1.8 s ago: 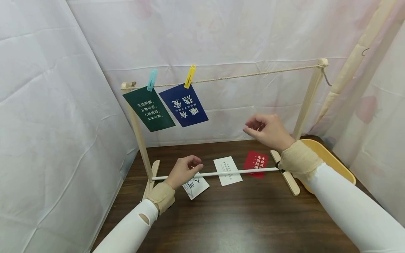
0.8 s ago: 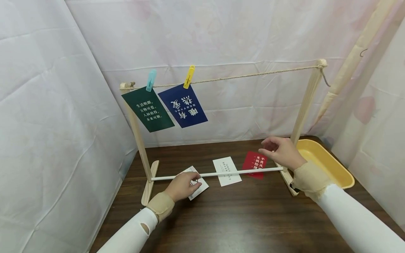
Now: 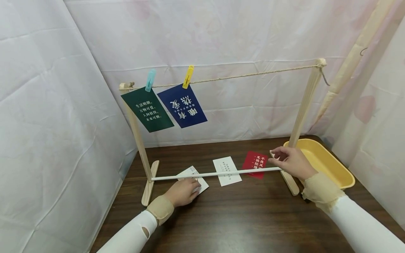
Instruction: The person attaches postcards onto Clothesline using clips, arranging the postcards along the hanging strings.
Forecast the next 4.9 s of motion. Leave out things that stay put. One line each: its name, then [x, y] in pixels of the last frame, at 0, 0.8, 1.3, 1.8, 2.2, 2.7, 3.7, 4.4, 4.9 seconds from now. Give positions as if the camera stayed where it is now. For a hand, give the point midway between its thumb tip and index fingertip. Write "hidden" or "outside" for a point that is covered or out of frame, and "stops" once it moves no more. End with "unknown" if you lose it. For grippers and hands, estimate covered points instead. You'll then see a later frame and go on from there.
white postcard with large characters: [192, 182] [190, 187] [194, 194] [193, 195] [193, 196] [191, 196] [195, 193] stops
left hand: [198, 192] [196, 198] [201, 202] [197, 199] [194, 199] [193, 197] [191, 193] stops
right hand: [271, 158] [285, 163] [292, 162] [301, 160] [307, 156] [305, 154] [302, 162] unknown

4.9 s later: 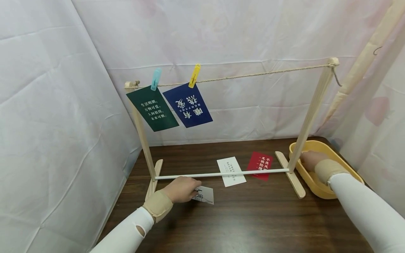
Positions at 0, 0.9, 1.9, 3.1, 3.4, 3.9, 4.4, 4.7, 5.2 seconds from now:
white postcard with large characters: [199, 194] [204, 186] [207, 173] [218, 158] [219, 155] [221, 150] [223, 144] [224, 141] [224, 133]
yellow clothes clip: hidden hidden [315, 148] [316, 142] [310, 142] [299, 139] [288, 136] [284, 132] [278, 124]
left hand: [195, 194] [200, 187] [206, 174] [215, 158] [216, 153] [218, 149] [220, 145] [220, 141] [220, 133]
right hand: [303, 165] [314, 156] [315, 147] [316, 144] [310, 143] [300, 139] [291, 137] [287, 134] [282, 126]

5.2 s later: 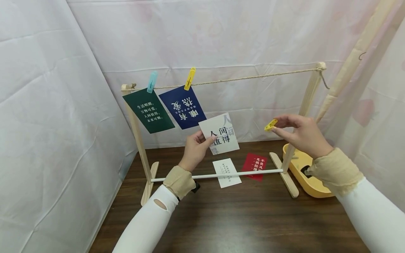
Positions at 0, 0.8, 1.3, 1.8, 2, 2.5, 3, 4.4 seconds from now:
white postcard with large characters: [219, 134] [220, 124] [221, 119] [221, 115] [221, 113] [220, 109] stops
yellow clothes clip: [271, 125] [266, 115] [264, 109] [262, 103] [261, 100] [260, 95] [259, 90] [240, 76]
left hand: [215, 134] [217, 125] [216, 120] [216, 115] [216, 113] [215, 109] [216, 107] [215, 105]
right hand: [274, 126] [270, 117] [268, 110] [267, 104] [265, 101] [266, 94] [264, 88] [245, 73]

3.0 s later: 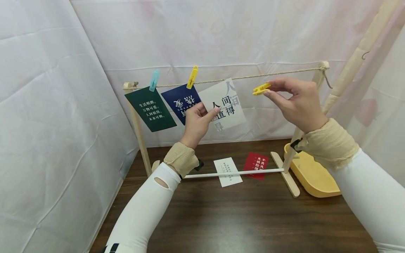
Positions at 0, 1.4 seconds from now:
yellow clothes clip: [261, 89] [243, 75]
right hand: [267, 87] [248, 72]

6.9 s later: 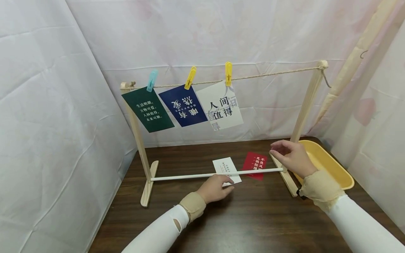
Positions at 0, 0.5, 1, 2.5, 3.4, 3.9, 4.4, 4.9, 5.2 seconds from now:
white postcard with small text: [227, 171] [227, 172] [229, 177] [227, 199] [225, 198] [226, 195] [227, 192] [231, 181] [234, 175]
left hand: [233, 187] [235, 192] [234, 197] [227, 203] [224, 196] [224, 194] [223, 192] [227, 181] [228, 176]
right hand: [271, 151] [278, 153] [293, 148] [300, 157] unknown

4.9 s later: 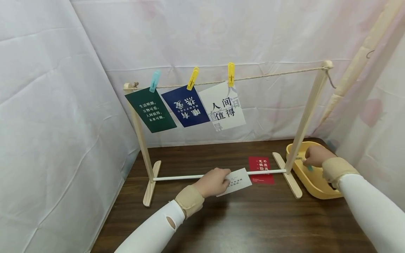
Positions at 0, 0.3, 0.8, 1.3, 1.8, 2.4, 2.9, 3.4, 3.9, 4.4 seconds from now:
white postcard with small text: [233, 182] [236, 176] [241, 168] [242, 163] [245, 156] [247, 146] [248, 137] [248, 130] [251, 124] [253, 116]
light blue clothes clip: [309, 167] [311, 164] [312, 159] [308, 153] [306, 150] [309, 147] [310, 144] [306, 139] [303, 131] [302, 125]
left hand: [229, 182] [230, 177] [234, 168] [234, 164] [238, 157] [242, 147] [243, 139] [244, 131] [246, 125] [249, 118]
right hand: [309, 166] [307, 160] [311, 155] [308, 151] [307, 149] [310, 147] [310, 145] [308, 140] [307, 134] [306, 127]

